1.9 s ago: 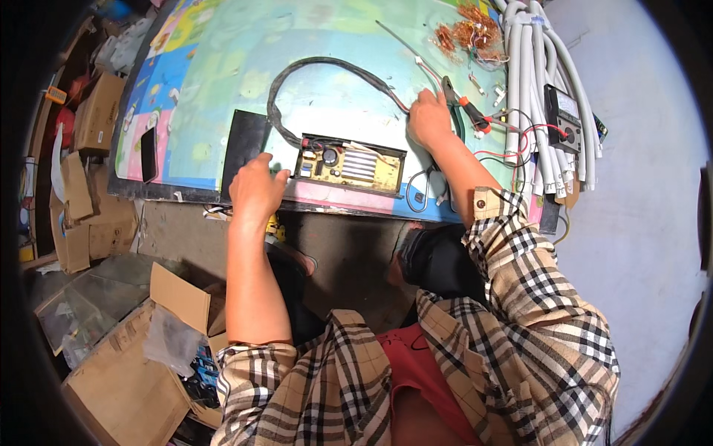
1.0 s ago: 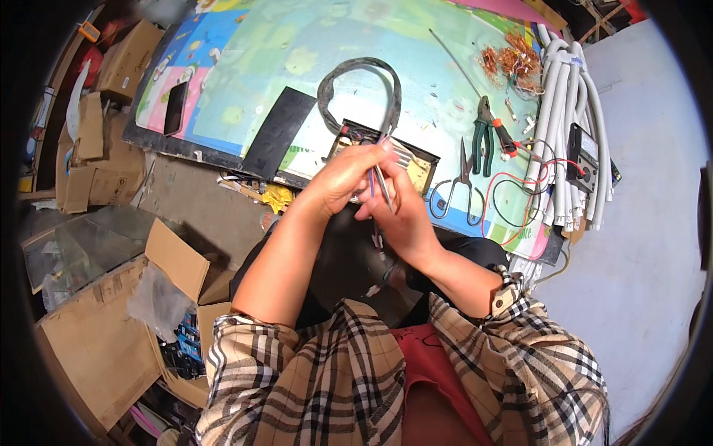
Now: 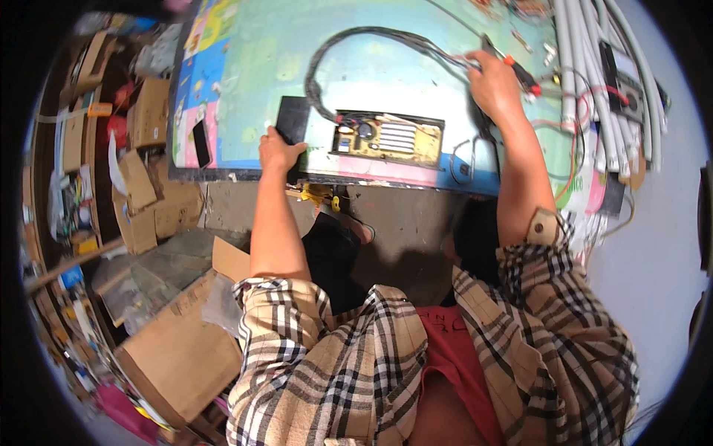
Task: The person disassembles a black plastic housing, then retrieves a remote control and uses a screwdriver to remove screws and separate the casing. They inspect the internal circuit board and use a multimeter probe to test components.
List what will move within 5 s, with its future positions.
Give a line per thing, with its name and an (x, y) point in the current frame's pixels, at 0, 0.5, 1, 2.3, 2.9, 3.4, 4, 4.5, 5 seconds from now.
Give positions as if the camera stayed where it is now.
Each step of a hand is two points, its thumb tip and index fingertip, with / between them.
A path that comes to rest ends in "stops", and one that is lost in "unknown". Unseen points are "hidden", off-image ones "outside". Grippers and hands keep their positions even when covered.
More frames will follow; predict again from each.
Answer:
flat black plastic housing cover: (290, 134) (368, 144) (386, 140) (390, 141) (371, 135) stops
left hand: (305, 148)/(271, 129) (348, 172)/(356, 114) (364, 162)/(382, 114) (371, 155)/(388, 112) (323, 119)/(326, 128) (341, 109)/(338, 121) (343, 116)/(342, 124) (343, 132)/(336, 144) (341, 133)/(323, 135)
right hand: (471, 70)/(470, 58) (466, 69)/(465, 57) (468, 69)/(466, 56) (417, 137)/(412, 108) (416, 165)/(420, 116) (416, 168)/(421, 118) (414, 170)/(419, 116) (414, 170)/(419, 119) (418, 171)/(425, 118)

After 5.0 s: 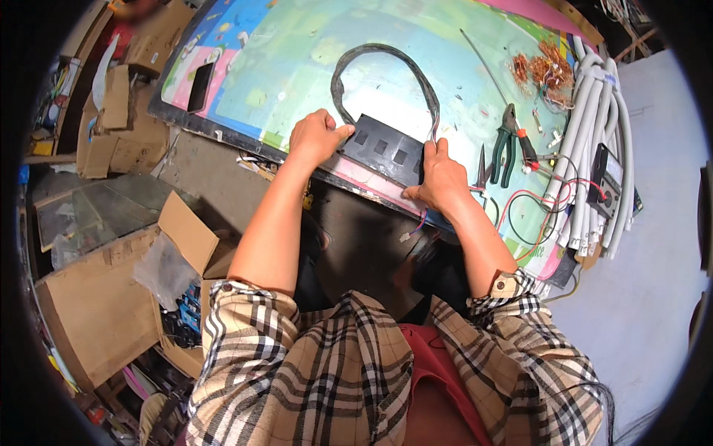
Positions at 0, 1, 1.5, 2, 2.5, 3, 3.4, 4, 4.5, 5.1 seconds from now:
black plastic housing with circuit board and attached cable: (383, 153) (395, 159) (395, 160) (359, 113) (359, 136) (366, 131) (366, 131) (322, 106) (364, 143) (375, 96)
flat black plastic housing cover: (384, 149) (397, 159) (397, 159) (355, 106) (358, 131) (364, 127) (363, 127) (321, 103) (365, 140) (375, 86)
left hand: (352, 134)/(332, 129) (358, 162)/(393, 124) (359, 164)/(392, 123) (325, 150)/(322, 88) (337, 168)/(323, 121) (348, 163)/(329, 120) (350, 162)/(331, 121) (311, 140)/(282, 103) (329, 158)/(338, 118) (360, 154)/(313, 97)
right hand: (410, 195)/(433, 152) (457, 152)/(451, 138) (457, 149)/(450, 135) (404, 171)/(420, 161) (385, 189)/(403, 180) (390, 193)/(397, 186) (394, 185)/(399, 179) (445, 182)/(446, 188) (569, 291)/(552, 278) (463, 141)/(461, 154)

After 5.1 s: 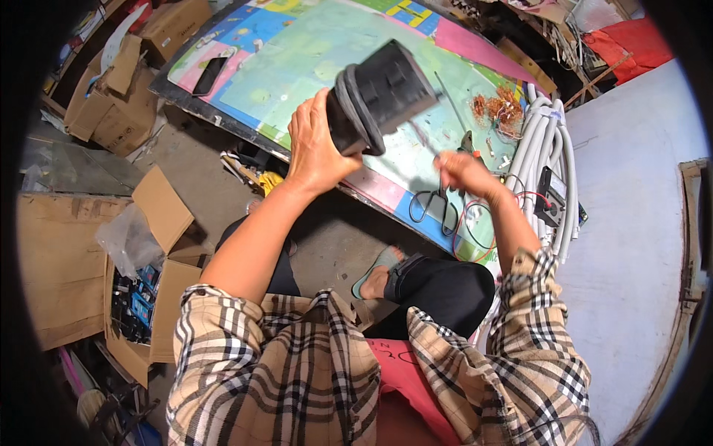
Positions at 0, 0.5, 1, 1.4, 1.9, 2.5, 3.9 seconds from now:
black plastic housing with circuit board and attached cable: (377, 98) (408, 175) (413, 198) (394, 171) (384, 137) (383, 124) (420, 185)
flat black plastic housing cover: (379, 89) (404, 173) (433, 203) (428, 183) (421, 153) (407, 107) hidden
left hand: (352, 149)/(326, 87) (371, 190)/(389, 145) (376, 190)/(387, 177) (377, 184)/(377, 154) (376, 170)/(351, 139) (373, 159)/(383, 153) (399, 218)/(410, 171)
right hand: (441, 158)/(438, 170) (432, 208)/(438, 206) (411, 195)/(414, 182) (408, 167)/(410, 156) (468, 176)/(481, 171) (500, 196)/(510, 202) (414, 172)/(414, 160)

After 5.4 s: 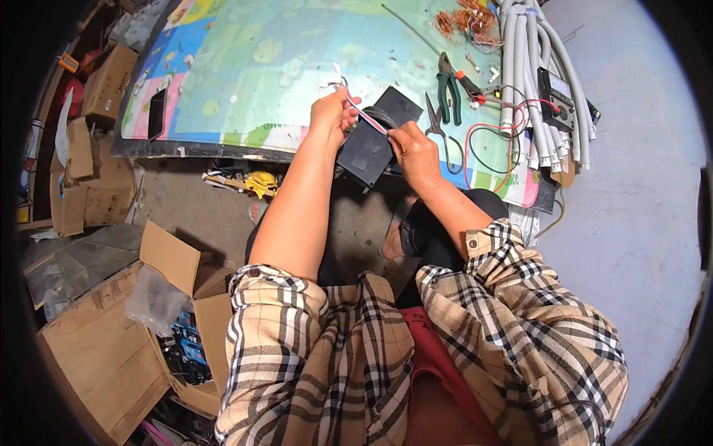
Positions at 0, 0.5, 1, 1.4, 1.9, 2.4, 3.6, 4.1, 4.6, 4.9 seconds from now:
flat black plastic housing cover: (374, 140) (376, 139) (378, 139) (389, 120) (384, 130) (377, 136) stops
left hand: (343, 86)/(350, 92) (362, 121)/(358, 136) (364, 129)/(352, 137) (368, 127)/(359, 133) (361, 122)/(354, 120) (365, 124)/(361, 127) (348, 129)/(340, 133) (358, 131)/(351, 129) (360, 134)/(360, 108) (363, 131)/(366, 117)
right hand: (392, 139)/(394, 137) (388, 141)/(390, 139) (386, 142)/(389, 140) (385, 142)/(389, 142) (386, 143)/(389, 144) (386, 144)/(387, 144) stops

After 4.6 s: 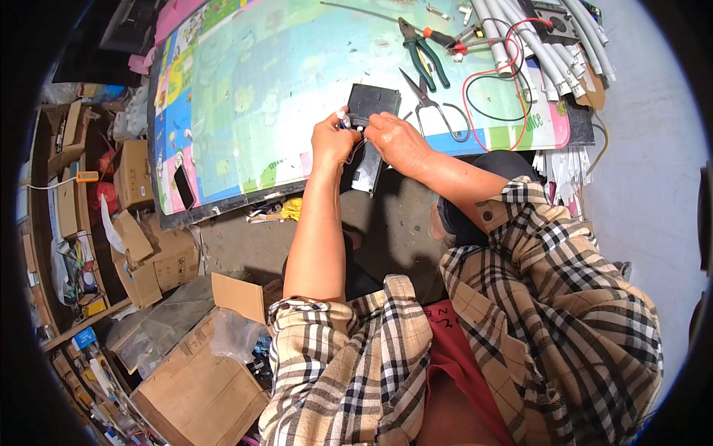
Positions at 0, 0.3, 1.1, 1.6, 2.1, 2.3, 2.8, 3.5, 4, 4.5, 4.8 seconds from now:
black plastic housing with circuit board and attached cable: (367, 134) (368, 134) (363, 139) (363, 139) (364, 139) (369, 134) (366, 134) (349, 138) (343, 127) (368, 111) (383, 131)
flat black plastic housing cover: (367, 134) (368, 134) (363, 139) (362, 140) (363, 138) (367, 133) (365, 134) (351, 137) (356, 125) hidden hidden
left hand: (357, 136)/(348, 111) (359, 131)/(356, 117) (332, 136)/(326, 145) (309, 131)/(310, 132) (323, 116)/(323, 120) (323, 119)/(323, 126) (328, 124)/(330, 129) (312, 124)/(312, 128) (324, 124)/(324, 133) (375, 132)/(371, 129) (363, 132)/(361, 118)
right hand: (379, 139)/(375, 139) (381, 140)/(378, 139) (380, 142)/(376, 140) (373, 139)/(374, 138) (375, 137)/(373, 131) (384, 117)/(390, 112) (365, 174)/(382, 183) (365, 171)/(357, 174) (371, 164)/(381, 165) (382, 134)/(379, 116) (407, 116)/(408, 112)

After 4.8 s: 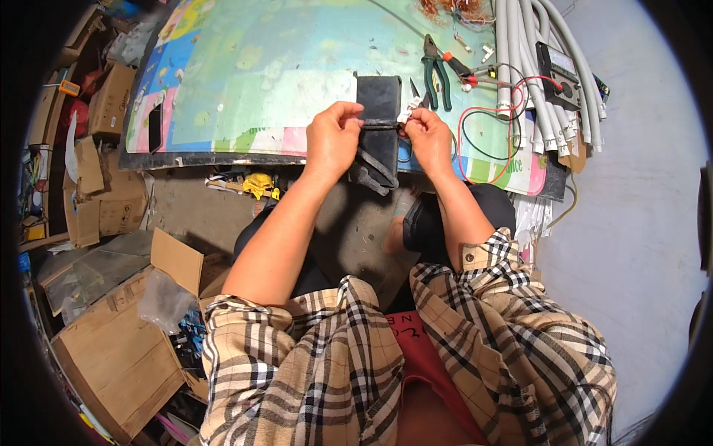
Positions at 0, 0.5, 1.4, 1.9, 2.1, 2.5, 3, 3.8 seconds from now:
left hand: (358, 124)/(360, 110) (375, 122)/(367, 115) (366, 125)/(366, 116) (360, 128)/(361, 116) (358, 129)/(361, 117) (361, 132)/(360, 118) (364, 134)/(362, 119) (369, 129)/(367, 116)
right hand: (403, 124)/(405, 121) (393, 133)/(388, 124) (389, 132)/(391, 128) (386, 138)/(386, 133) (388, 136)/(387, 128) (388, 135)/(392, 132) (390, 134)/(394, 130) (390, 133)/(392, 126)

